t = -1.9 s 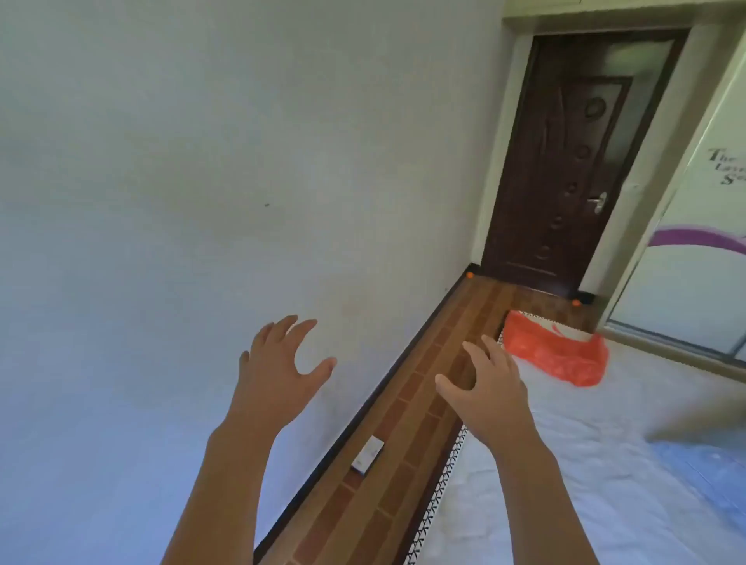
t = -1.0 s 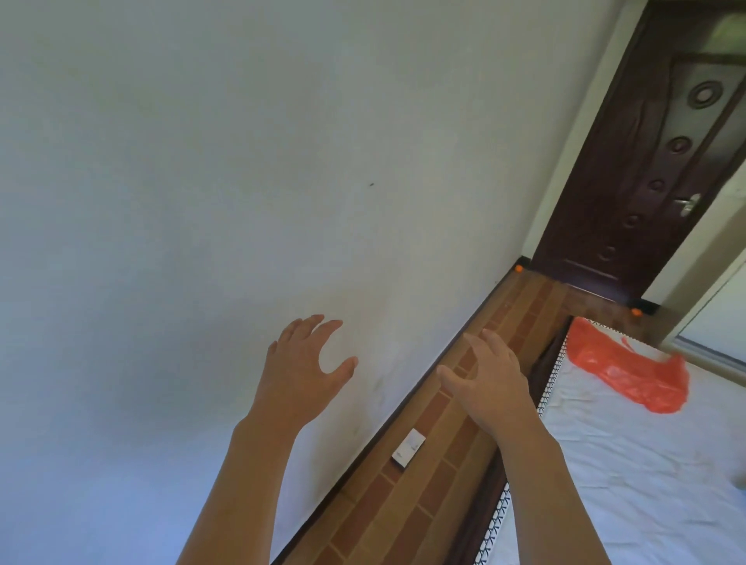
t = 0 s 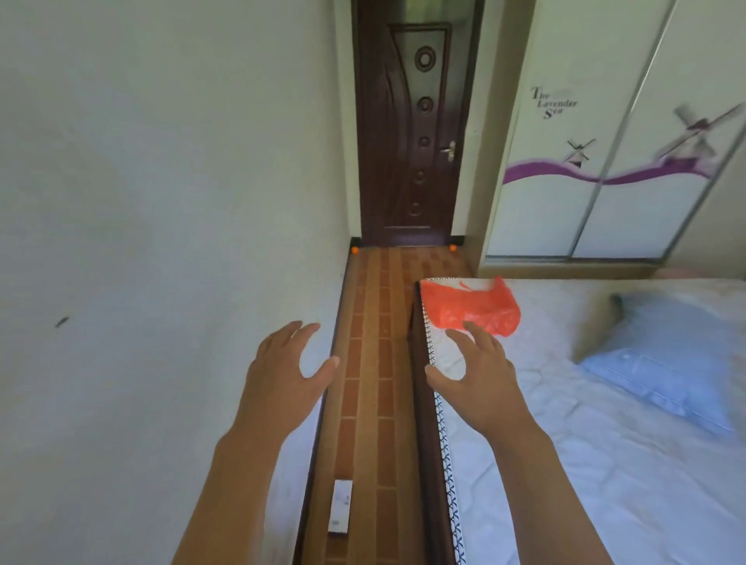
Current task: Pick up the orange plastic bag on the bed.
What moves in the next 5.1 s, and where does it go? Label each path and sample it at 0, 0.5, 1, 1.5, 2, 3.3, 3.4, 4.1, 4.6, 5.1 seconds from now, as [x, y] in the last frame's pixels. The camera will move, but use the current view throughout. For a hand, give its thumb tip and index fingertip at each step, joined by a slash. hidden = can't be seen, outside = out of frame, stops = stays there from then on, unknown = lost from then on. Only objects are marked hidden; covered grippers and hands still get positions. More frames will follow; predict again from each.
left hand: [337, 354]/[317, 321] [333, 310]/[324, 289] [355, 257]/[343, 244] [389, 216]/[377, 209] [382, 193]/[373, 186] [363, 155]/[358, 150] [368, 151]/[362, 148] [406, 141]/[406, 137] [439, 153]/[446, 150] [451, 180]/[458, 178]
right hand: [429, 362]/[445, 327] [411, 328]/[434, 302] [418, 263]/[434, 250] [443, 229]/[454, 219] [429, 199]/[439, 193] [394, 156]/[400, 151] [397, 154]/[404, 148] [427, 146]/[438, 143] [451, 167]/[464, 165] [463, 182]/[479, 189]

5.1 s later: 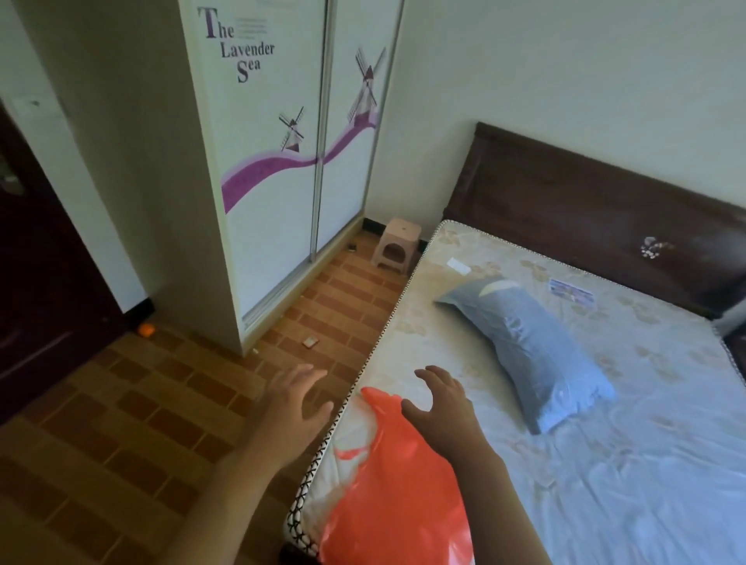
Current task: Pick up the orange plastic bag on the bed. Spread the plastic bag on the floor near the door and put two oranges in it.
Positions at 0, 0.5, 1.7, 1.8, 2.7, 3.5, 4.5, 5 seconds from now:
orange plastic bag: [399, 495] [399, 495] [394, 494] [395, 498] [325, 448] [191, 448] [200, 541] outside
left hand: [331, 401]/[328, 369] [346, 432]/[337, 416] [346, 530]/[331, 512] [340, 531]/[331, 517] [283, 456]/[282, 453] [202, 497]/[195, 499] outside outside
right hand: [398, 398]/[415, 373] [386, 418]/[388, 394] [369, 411]/[365, 389] [370, 410]/[365, 391] [331, 406]/[325, 399] [249, 486]/[254, 478] [253, 412]/[236, 401] [92, 511]/[80, 502]

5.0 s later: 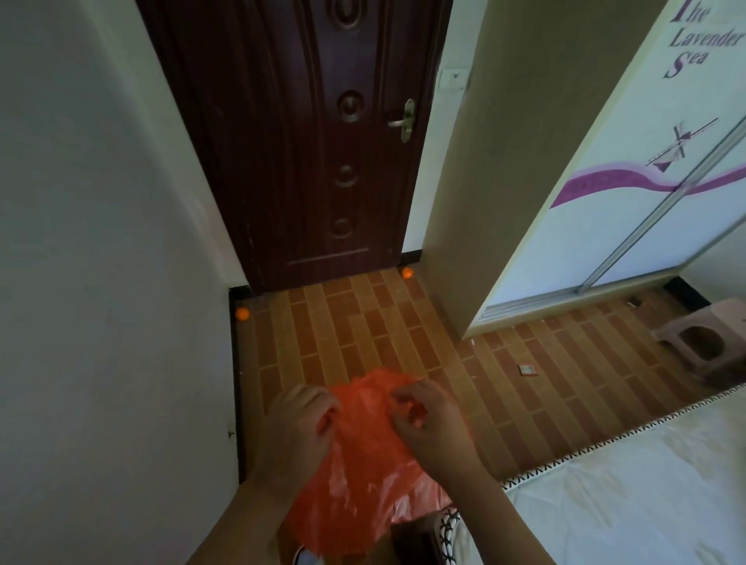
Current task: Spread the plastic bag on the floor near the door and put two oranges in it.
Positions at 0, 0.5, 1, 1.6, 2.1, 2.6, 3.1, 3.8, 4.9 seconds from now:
orange plastic bag: [364, 460] [327, 388] [329, 334] [367, 261] [303, 249] [265, 222] [256, 237] [276, 268] [285, 300]
left hand: [337, 423]/[342, 409] [320, 383]/[323, 369] [324, 292]/[327, 294] [316, 254]/[318, 257] [269, 224]/[266, 219] [229, 212]/[226, 210] [235, 243]/[233, 238] [255, 268]/[252, 263] [257, 303]/[259, 303]
right hand: [393, 410]/[390, 397] [360, 360]/[364, 370] [344, 295]/[348, 298] [316, 269]/[314, 269] [308, 222]/[303, 222] [284, 209]/[280, 208] [284, 231]/[277, 232] [289, 257]/[284, 253] [292, 291]/[288, 288]

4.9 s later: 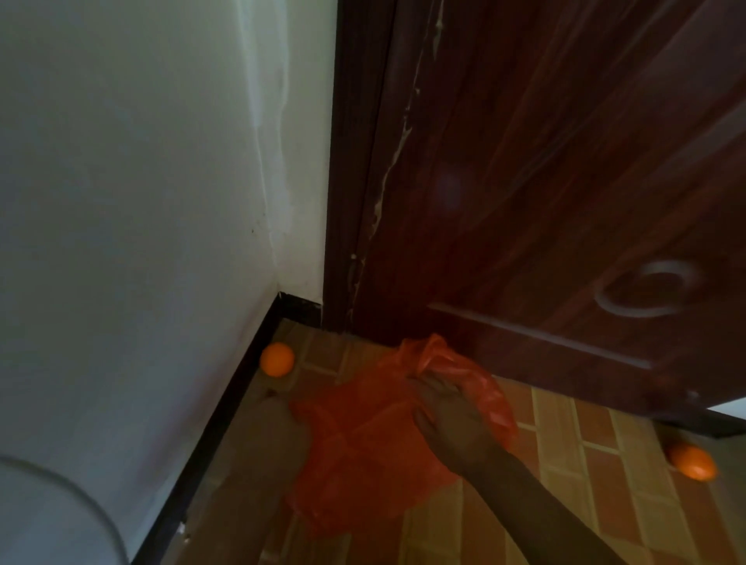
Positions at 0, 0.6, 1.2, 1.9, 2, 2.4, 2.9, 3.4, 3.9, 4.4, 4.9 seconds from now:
orange plastic bag: [385, 433] [400, 451] [414, 440] [395, 430] [382, 427] [358, 441] [356, 452] [345, 443] [351, 443] [359, 471] [352, 492]
right hand: [415, 409]/[405, 381] [418, 441]/[408, 421] [433, 468]/[429, 437] [388, 411]/[407, 347] [381, 432]/[400, 362] [381, 434]/[393, 384] [366, 418]/[361, 387] [374, 407]/[373, 378] [363, 495]/[352, 439] outside/[356, 524] [350, 491]/[339, 453]

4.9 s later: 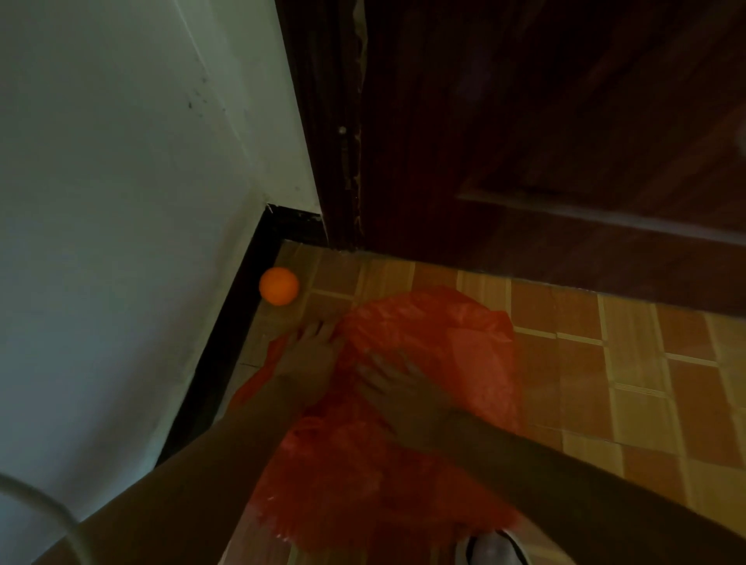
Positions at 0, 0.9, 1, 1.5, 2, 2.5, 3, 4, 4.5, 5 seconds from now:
orange plastic bag: [379, 425] [369, 403] [362, 403] [400, 410] [383, 422] [388, 399] [367, 410] [370, 411] [379, 401] [387, 393]
orange fruit: [279, 285] [279, 285] [279, 285] [279, 285] [279, 285] [279, 285] [279, 285] [326, 334] [325, 416] [325, 416]
left hand: [338, 366]/[347, 336] [320, 380]/[324, 338] [336, 384]/[348, 343] [338, 382]/[353, 347] [351, 394]/[354, 354] [332, 420]/[330, 359] [304, 402]/[304, 345] [296, 405]/[283, 349] unknown
right hand: [374, 425]/[360, 384] [372, 393]/[364, 344] [365, 430]/[354, 383] [410, 504]/[391, 445] [400, 446]/[383, 405] [412, 367]/[396, 320] [294, 310]/[282, 266] [337, 354]/[341, 308] [384, 399]/[385, 352] [414, 413]/[422, 365]

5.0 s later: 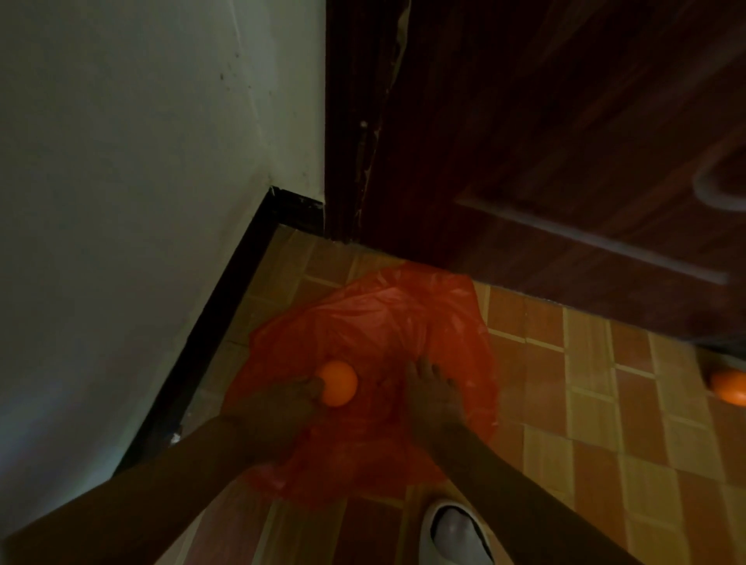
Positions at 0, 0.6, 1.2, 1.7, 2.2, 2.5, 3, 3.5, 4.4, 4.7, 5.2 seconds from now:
orange plastic bag: [373, 379] [378, 370] [534, 291] hidden hidden hidden hidden outside outside outside outside
orange fruit: [336, 383] [336, 383] [388, 317] outside hidden outside outside outside [650, 464] stops
left hand: [306, 446]/[324, 416] [300, 370]/[313, 375] [331, 384]/[364, 365] unknown
right hand: [396, 400]/[406, 356] [419, 361]/[408, 334] [714, 369]/[676, 349] unknown

